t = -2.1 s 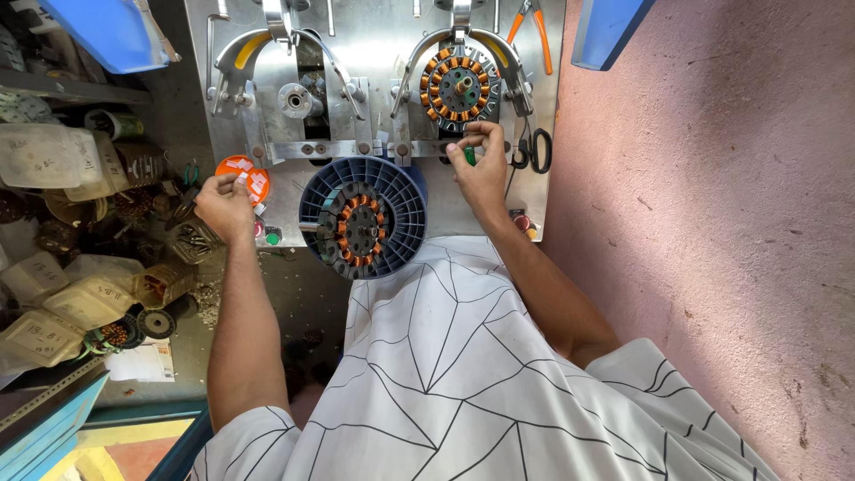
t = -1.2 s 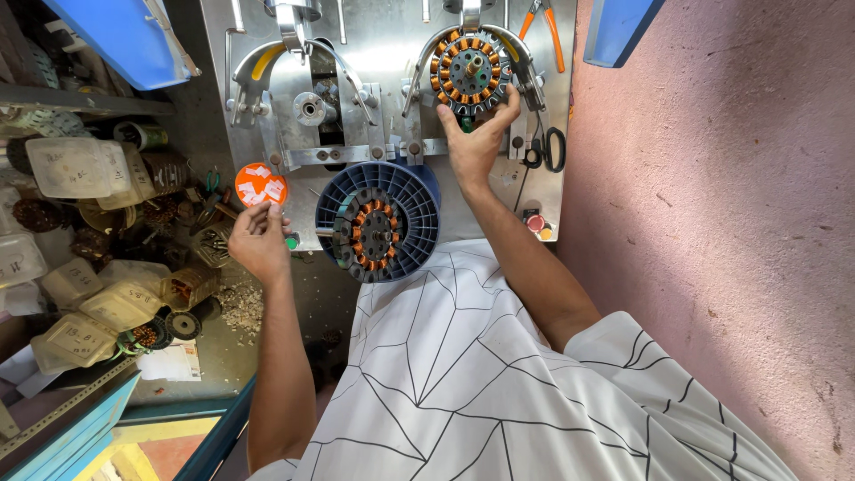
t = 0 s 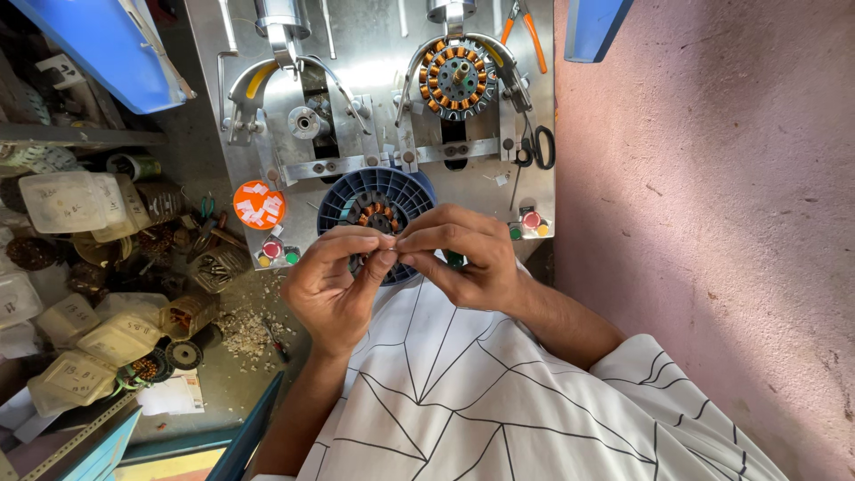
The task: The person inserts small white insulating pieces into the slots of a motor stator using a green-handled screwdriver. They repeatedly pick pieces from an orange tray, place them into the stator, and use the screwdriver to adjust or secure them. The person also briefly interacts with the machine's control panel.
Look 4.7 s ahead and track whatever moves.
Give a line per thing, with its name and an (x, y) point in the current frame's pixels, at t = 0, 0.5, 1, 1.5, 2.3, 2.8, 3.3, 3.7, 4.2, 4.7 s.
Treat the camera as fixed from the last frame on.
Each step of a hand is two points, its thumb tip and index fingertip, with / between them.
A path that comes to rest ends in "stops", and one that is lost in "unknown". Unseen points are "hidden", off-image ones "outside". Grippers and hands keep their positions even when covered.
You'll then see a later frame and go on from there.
green-handled screwdriver: (454, 258) (424, 291) (353, 350) (323, 361) (321, 339) (317, 333) (334, 305) (351, 275) (362, 273) (381, 287)
copper-wound stator with yellow-banded shaft: (374, 220) (374, 220) (374, 220) (342, 273) (355, 280) (349, 280) (344, 280) stops
small white insulating piece: (395, 247) (366, 272) (316, 332) (294, 315) (297, 296) (296, 293) (303, 289) hidden hidden hidden
left hand: (388, 251)/(372, 239) (364, 276)/(354, 271) (313, 334)/(308, 334) (272, 310)/(258, 275) (290, 309)/(283, 277) (283, 299)/(279, 276) (283, 293)/(281, 270) (280, 298)/(278, 267) (286, 300)/(280, 270) (320, 344)/(292, 249)
right hand: (400, 261)/(402, 245) (382, 278)/(376, 273) (335, 326)/(322, 326) (300, 321)/(298, 319) (307, 300)/(297, 295) (309, 298)/(294, 294) (310, 296)/(304, 285) (326, 292)/(320, 277) (337, 289)/(335, 275) (371, 287)/(405, 256)

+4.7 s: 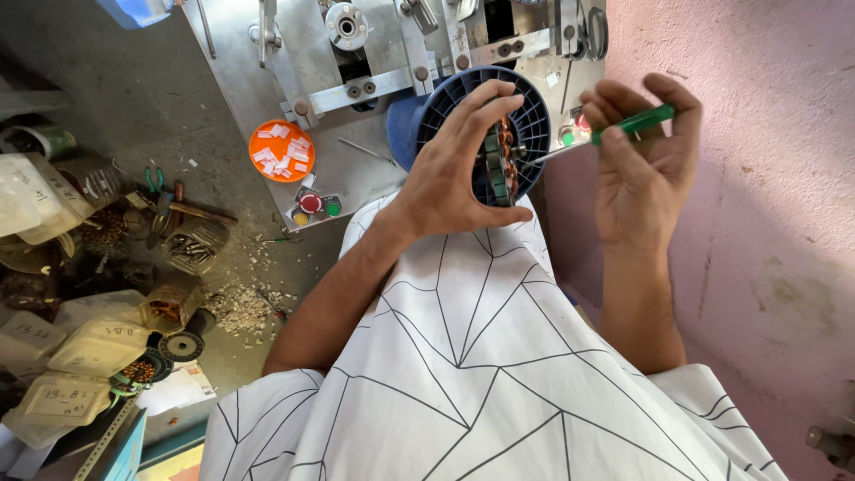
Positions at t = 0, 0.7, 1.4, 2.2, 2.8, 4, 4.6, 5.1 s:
green-handled screwdriver: (612, 134) (579, 249) (542, 240) (567, 201) (606, 167) (681, 152) (647, 143) (645, 152)
copper-wound stator with yellow-banded shaft: (501, 160) (516, 174) (509, 182) (516, 184) (517, 180) (518, 172) stops
left hand: (527, 219)/(515, 104) (490, 184)/(508, 133) (497, 197)/(507, 161) (501, 198)/(514, 162) (506, 188)/(519, 156) (315, 152)/(307, 139) (313, 159)/(303, 157) (315, 152)/(304, 149)
right hand: (607, 133)/(643, 91) (550, 226)/(627, 266) (518, 227)/(554, 257) (540, 188)/(587, 196) (570, 163)/(640, 136) (643, 142)/(739, 132) (613, 137)/(681, 123) (612, 149)/(679, 130)

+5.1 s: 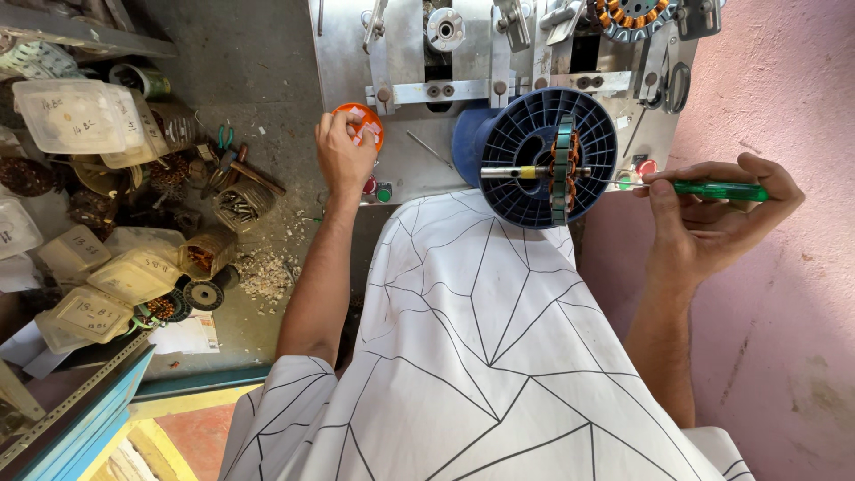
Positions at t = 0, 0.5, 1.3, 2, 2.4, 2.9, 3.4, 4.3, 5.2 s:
green-handled screwdriver: (695, 188) (696, 229) (605, 264) (571, 247) (604, 223) (606, 222) (597, 219) (633, 177) (633, 162)
copper-wound stator with yellow-banded shaft: (564, 170) (564, 170) (564, 170) (564, 170) (545, 167) (546, 175) (543, 177) (548, 178) (548, 167)
small white insulating piece: (358, 134) (402, 153) (548, 220) (541, 223) (565, 185) (565, 183) (557, 179) (563, 178) hidden
left hand: (367, 132)/(358, 125) (375, 116)/(367, 117) (538, 225)/(540, 212) (522, 223)/(531, 218) (527, 183)/(552, 136) (546, 188)/(558, 158) (544, 189)/(556, 156) (542, 188)/(565, 152) (547, 210)/(565, 117)
right hand: (662, 179)/(736, 171) (729, 208)/(738, 193) (556, 226)/(560, 226) (549, 224)/(555, 219) (564, 195)/(582, 187) (569, 190)/(579, 178) (564, 184)/(569, 180) (572, 184)/(571, 170) (590, 166)/(615, 114)

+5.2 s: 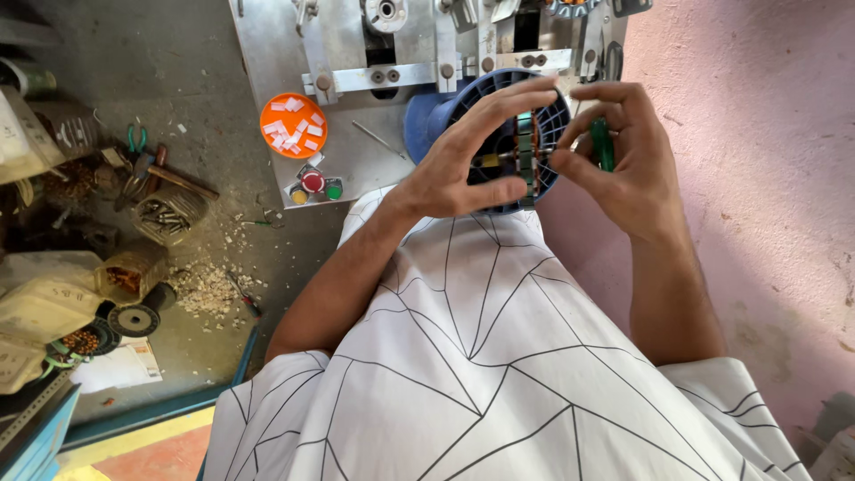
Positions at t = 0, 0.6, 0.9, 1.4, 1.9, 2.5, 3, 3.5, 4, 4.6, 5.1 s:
green-handled screwdriver: (603, 146) (626, 210) (589, 231) (629, 171) (624, 124) (621, 78) (573, 42) (580, 56) (586, 102) (582, 113) (582, 119)
copper-wound stator with yellow-banded shaft: (526, 155) (517, 163) (511, 173) (515, 171) (522, 167) (524, 156) stops
copper-wound stator with bright orange coils: (573, 4) (573, 4) (573, 4) (573, 4) (573, 4) (573, 4) outside outside stops
left hand: (527, 197)/(542, 106) (531, 219)/(546, 116) (513, 179)/(538, 139) (517, 172)/(540, 139) (533, 167)/(550, 139) (568, 106)/(572, 72) (550, 94)/(533, 63) (468, 103)/(477, 63) (324, 150)/(307, 138) (329, 141)/(324, 134) (332, 137)/(327, 134)
right hand: (563, 152)/(583, 101) (587, 195)/(677, 202) (562, 211)/(620, 244) (590, 167)/(661, 164) (587, 142)/(645, 104) (603, 58)/(624, 32) (539, 24)/outside (553, 43)/(611, 0) (561, 97)/(589, 57) (558, 107)/(581, 73) (557, 113)/(578, 81)

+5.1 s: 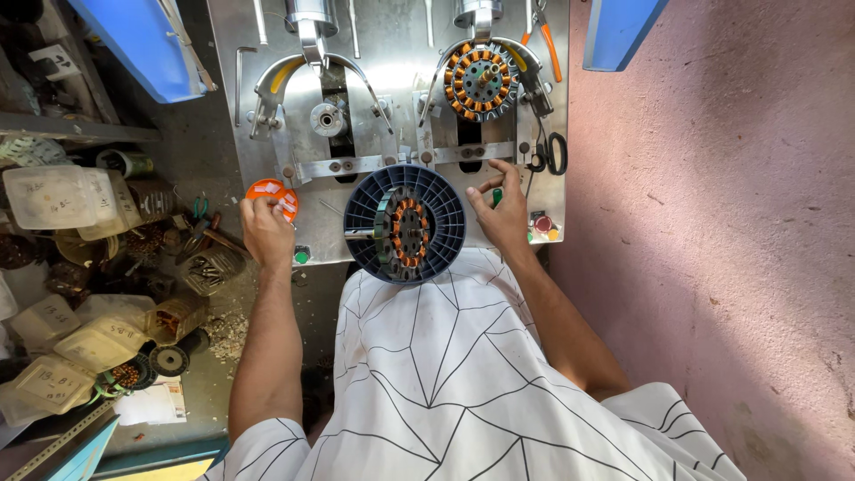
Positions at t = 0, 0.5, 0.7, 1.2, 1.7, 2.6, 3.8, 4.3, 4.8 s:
green-handled screwdriver: (497, 196) (511, 224) (466, 270) (451, 312) (367, 311) (260, 309) (378, 311) (382, 299) (369, 298)
copper-wound stator with yellow-banded shaft: (402, 232) (402, 232) (402, 232) (402, 232) (402, 232) (402, 232) (387, 256) (396, 258) (396, 258)
small white insulating piece: (272, 203) (278, 203) (375, 246) (389, 297) (235, 279) (196, 312) (346, 268) (352, 261) (346, 259)
left hand: (279, 207)/(274, 205) (269, 202)/(274, 200) (359, 245)/(363, 237) (374, 292)/(367, 288) (226, 280)/(225, 277) (187, 313)/(184, 311) (332, 277)/(334, 248) (335, 273)/(334, 251) (334, 270)/(334, 245)
right hand: (470, 191)/(492, 162) (473, 203)/(485, 184) (415, 272)/(425, 240) (398, 303)/(400, 290) (306, 374)/(294, 366) (234, 309)/(222, 295) (355, 278)/(352, 272) (362, 266)/(357, 260) (357, 265)/(347, 260)

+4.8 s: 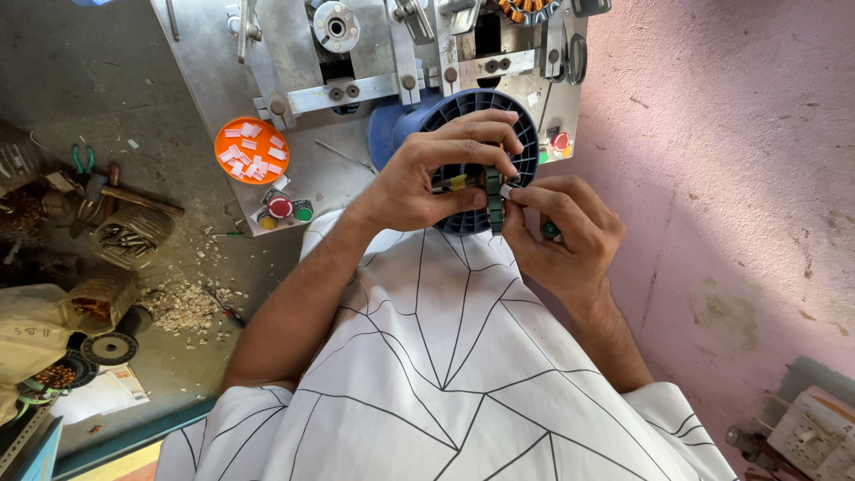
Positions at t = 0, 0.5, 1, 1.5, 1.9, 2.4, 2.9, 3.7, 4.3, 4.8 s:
green-handled screwdriver: (550, 230) (561, 200) (568, 164) (557, 163) (561, 187) (603, 200) (590, 262) (573, 227) (613, 207) (568, 237)
left hand: (485, 207)/(507, 177) (489, 200)/(507, 175) (488, 205)/(510, 156) (478, 190)/(503, 143) (473, 193)/(491, 148) (500, 236)/(517, 140) (513, 250)/(522, 168) (497, 217)/(517, 186) (504, 211)/(521, 182) (513, 211)/(529, 180)
right hand: (513, 197)/(520, 192) (509, 194)/(514, 187) (513, 193)/(518, 172) (508, 191)/(515, 171) (527, 190)/(550, 150) (594, 204)/(647, 173) (556, 244)/(649, 266) (547, 219)/(604, 229) (571, 195)/(655, 178) (548, 214)/(595, 211)

